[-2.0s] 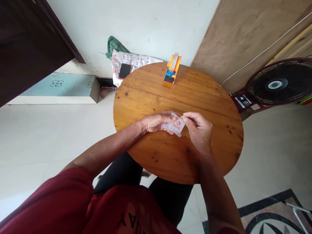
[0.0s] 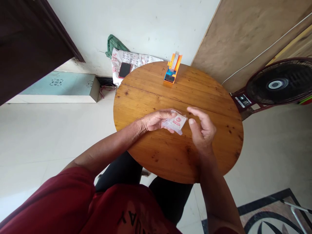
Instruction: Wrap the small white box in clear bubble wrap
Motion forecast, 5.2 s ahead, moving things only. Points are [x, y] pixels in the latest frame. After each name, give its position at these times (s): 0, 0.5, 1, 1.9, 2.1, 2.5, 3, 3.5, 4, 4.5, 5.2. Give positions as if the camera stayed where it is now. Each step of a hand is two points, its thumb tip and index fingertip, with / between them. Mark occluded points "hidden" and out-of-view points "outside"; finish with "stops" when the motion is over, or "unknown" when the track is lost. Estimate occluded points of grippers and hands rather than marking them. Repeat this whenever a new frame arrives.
left hand: [178, 114]/[182, 116] [177, 112]/[182, 113] [177, 112]/[179, 111] [179, 121]/[179, 117] [180, 121]/[179, 117] [179, 121]/[179, 117] [179, 121]/[178, 116] [178, 121]/[178, 117] [178, 121]/[178, 117] [176, 120]/[177, 116] [174, 121]/[174, 116]
right hand: [191, 120]/[189, 110] [176, 124]/[183, 108] [178, 123]/[184, 110] [179, 122]/[179, 115] [181, 120]/[178, 118] [183, 119]/[178, 120] [183, 121]/[178, 120] [178, 127]/[177, 119] [177, 127]/[176, 119] [178, 129]/[179, 113] [177, 129]/[178, 113]

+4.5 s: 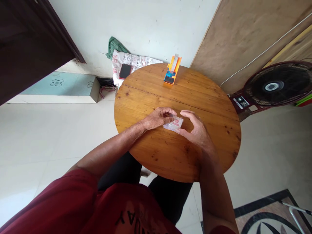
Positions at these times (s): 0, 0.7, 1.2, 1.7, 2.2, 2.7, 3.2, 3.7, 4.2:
right hand: [178, 129]/[179, 113] [177, 129]/[177, 113] [177, 128]/[179, 112] [178, 126]/[179, 111] [178, 126]/[180, 111] [178, 127]/[182, 111] [178, 126]/[182, 112] [179, 128]/[184, 111] [180, 127]/[180, 120]

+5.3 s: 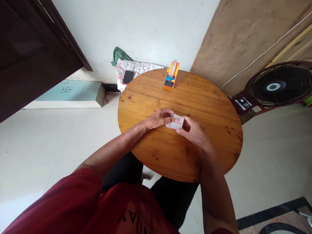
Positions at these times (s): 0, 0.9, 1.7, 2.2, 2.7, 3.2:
small white box with red print: [176, 121] [177, 121] [179, 123] [179, 124] [178, 130] hidden
clear bubble wrap: [175, 122] [176, 123] [177, 124] [178, 125] [182, 125] [180, 129]
left hand: [177, 121]/[174, 117] [171, 115]/[171, 116] [174, 119]/[175, 117] [179, 129]/[178, 115] [176, 137]/[182, 114] [180, 125]/[184, 119]
right hand: [179, 129]/[179, 120] [187, 118]/[186, 117] [185, 117]/[181, 119] [186, 118]/[182, 120] [199, 113]/[195, 116] [209, 111]/[205, 115]

